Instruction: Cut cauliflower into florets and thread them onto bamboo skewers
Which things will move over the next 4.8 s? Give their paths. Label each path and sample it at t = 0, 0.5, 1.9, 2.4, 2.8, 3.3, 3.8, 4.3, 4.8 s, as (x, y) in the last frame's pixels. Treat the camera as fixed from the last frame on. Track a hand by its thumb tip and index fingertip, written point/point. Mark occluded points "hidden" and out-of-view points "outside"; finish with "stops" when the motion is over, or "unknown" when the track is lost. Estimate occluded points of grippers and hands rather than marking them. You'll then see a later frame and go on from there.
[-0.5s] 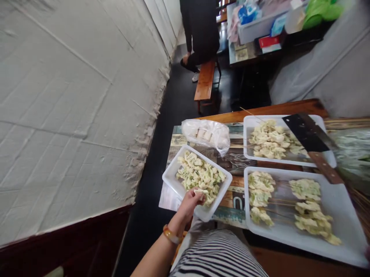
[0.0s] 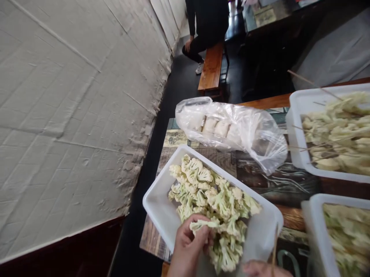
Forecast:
cauliflower floret: (203, 225) (201, 264) outside outside outside outside outside outside outside
bamboo skewer: hidden (237, 260) outside outside outside outside outside outside outside
left hand: (207, 227)/(209, 229) outside/(205, 259) outside outside outside outside outside outside outside

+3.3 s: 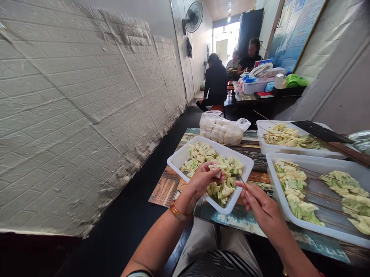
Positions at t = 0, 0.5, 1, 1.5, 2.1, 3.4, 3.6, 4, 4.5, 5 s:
cauliflower floret: (216, 168) (213, 169) (212, 169) (213, 168) (215, 169) (223, 173) (221, 175) (217, 174) (213, 183) (219, 179)
bamboo skewer: (246, 189) (236, 192) (231, 189) (230, 186) (231, 186) (239, 203) (238, 204) (231, 190) (220, 193) (229, 191)
left hand: (223, 168)/(220, 169) (219, 168)/(219, 168) (220, 168)/(218, 172) (220, 166)/(217, 170) (221, 167)/(221, 172) (212, 167)/(221, 169) (214, 171)/(221, 172) (220, 175)/(219, 175) (211, 188)/(216, 176) (224, 181)/(224, 182)
right hand: (246, 193)/(235, 186) (235, 197)/(228, 183) (230, 192)/(225, 178) (233, 191)/(225, 179) (232, 189)/(225, 177) (230, 183)/(226, 184) (228, 184)/(223, 184) (227, 186)/(223, 183) (223, 205)/(216, 192) (232, 196)/(224, 186)

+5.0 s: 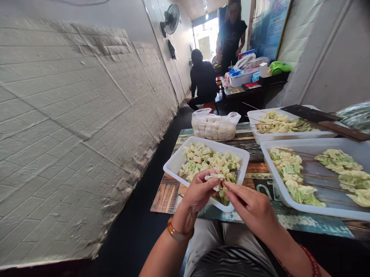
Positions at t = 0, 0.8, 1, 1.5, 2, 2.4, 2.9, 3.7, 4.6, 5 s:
cauliflower floret: (214, 179) (214, 175) (213, 176) (207, 174) (209, 176) (209, 174) (211, 174) (211, 178) (211, 176) (214, 180)
left hand: (219, 180)/(220, 181) (222, 180)/(218, 176) (219, 178)/(217, 177) (213, 174)/(212, 177) (214, 174)/(214, 177) (214, 172)/(214, 175) (216, 172)/(214, 175) (216, 178)/(215, 177) (211, 175)/(211, 177) (213, 177)/(212, 177)

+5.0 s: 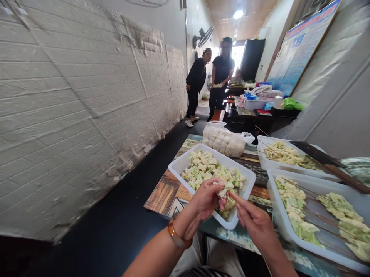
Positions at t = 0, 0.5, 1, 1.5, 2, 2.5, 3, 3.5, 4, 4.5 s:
cauliflower floret: (225, 189) (227, 190) (220, 180) (217, 178) (215, 182) (225, 182) (221, 182) (240, 203) (219, 195) (220, 191)
bamboo skewer: (234, 202) (237, 203) (227, 192) (242, 210) (239, 211) (246, 208) (254, 222) (254, 222) (227, 208) (225, 202)
left hand: (226, 186)/(223, 187) (227, 186)/(225, 187) (223, 177)/(219, 180) (226, 178)/(222, 175) (223, 183)/(218, 179) (232, 184)/(225, 178) (232, 182)/(224, 177) (250, 208)/(244, 202) (225, 194)/(222, 193) (227, 189)/(225, 192)
right hand: (237, 206)/(229, 194) (238, 204)/(230, 194) (231, 194)/(222, 184) (240, 114)/(230, 72) (260, 134)/(270, 83) (259, 145)/(240, 121) (281, 120)/(289, 86) (250, 230)/(252, 208) (232, 214)/(223, 207) (232, 205)/(223, 206)

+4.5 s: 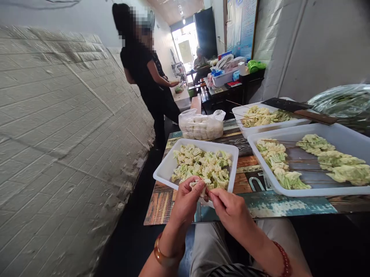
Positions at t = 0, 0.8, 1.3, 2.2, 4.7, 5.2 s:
black cleaver with wooden handle: (292, 108) (292, 108) (292, 108) (292, 108) (247, 161) (194, 183)
cauliflower floret: (198, 186) (219, 169) (220, 167) (209, 172) (200, 183) (197, 183)
bamboo skewer: (209, 193) (235, 211) (227, 200) (223, 207) (217, 180) (217, 176)
left hand: (204, 181)/(205, 184) (208, 177)/(210, 180) (193, 171)/(196, 176) (187, 175)/(190, 167) (207, 175)/(206, 176) unknown
right hand: (214, 194)/(209, 198) (225, 177)/(222, 178) (219, 181)/(218, 183) (208, 185)/(209, 185) (261, 213)/(255, 198) (233, 210)/(208, 194)

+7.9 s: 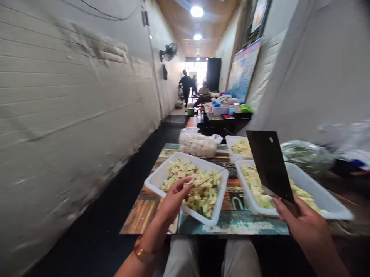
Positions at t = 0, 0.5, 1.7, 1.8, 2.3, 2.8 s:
black cleaver with wooden handle: (272, 168) (295, 160) (292, 168) stops
cauliflower floret: (189, 183) (196, 179) (196, 180) (189, 181) (187, 185) (185, 185)
bamboo skewer: (209, 178) (214, 172) (212, 176) (214, 175) (221, 170) (200, 185)
left hand: (193, 184)/(193, 180) (199, 175)/(196, 176) (199, 179)/(199, 184) (198, 180)/(199, 183) (194, 182)/(195, 190) (190, 184)/(191, 183)
right hand: (275, 200)/(276, 194) (307, 178)/(309, 172) (258, 181)/(254, 165) (233, 188)/(226, 172) (194, 184)/(188, 183) (205, 169)/(199, 164)

